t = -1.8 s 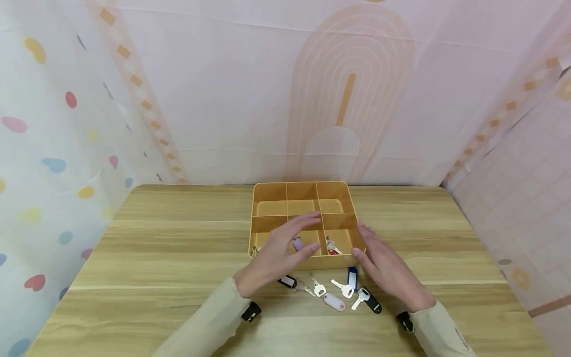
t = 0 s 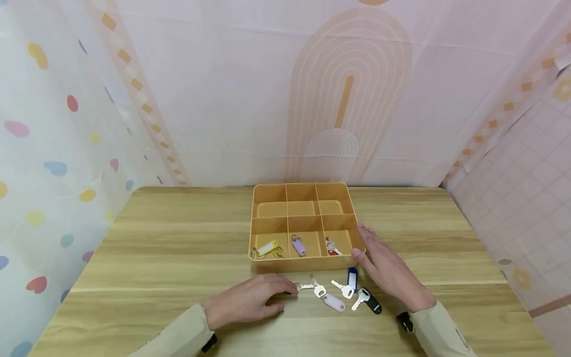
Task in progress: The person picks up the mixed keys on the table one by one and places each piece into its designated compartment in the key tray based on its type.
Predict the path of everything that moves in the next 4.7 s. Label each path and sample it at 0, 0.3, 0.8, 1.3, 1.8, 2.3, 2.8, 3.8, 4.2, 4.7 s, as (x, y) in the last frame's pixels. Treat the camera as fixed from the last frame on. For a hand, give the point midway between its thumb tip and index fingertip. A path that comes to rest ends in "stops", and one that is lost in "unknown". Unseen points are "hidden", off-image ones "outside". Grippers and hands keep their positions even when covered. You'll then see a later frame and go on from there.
key with black tag: (301, 288) (292, 300) (294, 305) (295, 302) (292, 301) (284, 298) (280, 283) (265, 241) (265, 226) (267, 210)
left hand: (278, 298) (278, 303) (278, 308) (278, 308) (277, 300) (274, 292) (269, 277) (253, 233) (252, 218) (255, 202)

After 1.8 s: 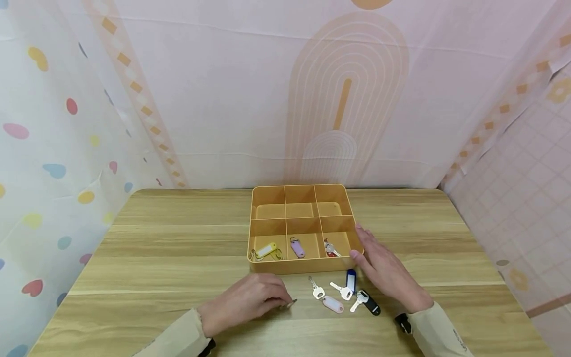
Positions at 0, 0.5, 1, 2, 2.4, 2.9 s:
key with black tag: (291, 302) (283, 299) (278, 285) (264, 243) (264, 228) (266, 212)
left hand: (275, 302) (273, 294) (268, 278) (252, 234) (251, 220) (253, 204)

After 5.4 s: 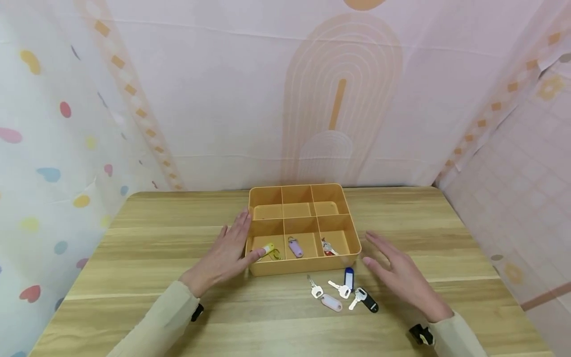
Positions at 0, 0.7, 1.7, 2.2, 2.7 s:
key with black tag: (364, 299) (364, 301) (365, 302) (356, 288) (347, 268)

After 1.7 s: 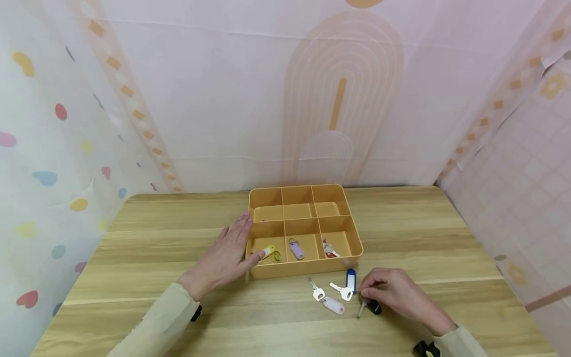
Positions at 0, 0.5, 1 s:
key with black tag: (368, 304) (358, 290) (349, 270)
right hand: (347, 290) (348, 281) (343, 261)

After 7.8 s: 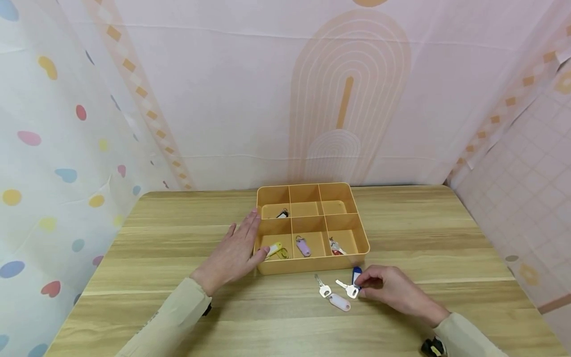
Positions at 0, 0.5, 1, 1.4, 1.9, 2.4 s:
key with blue tag: (353, 285) (355, 286) (357, 286) (359, 282) (348, 275) (342, 261)
right hand: (343, 288) (345, 288) (347, 283) (346, 277) (337, 266) (331, 256)

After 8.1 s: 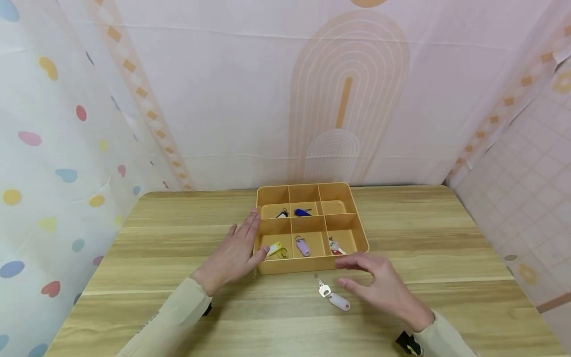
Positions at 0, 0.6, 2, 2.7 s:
key with pale pink tag: (332, 296) (329, 295) (336, 291) (348, 263)

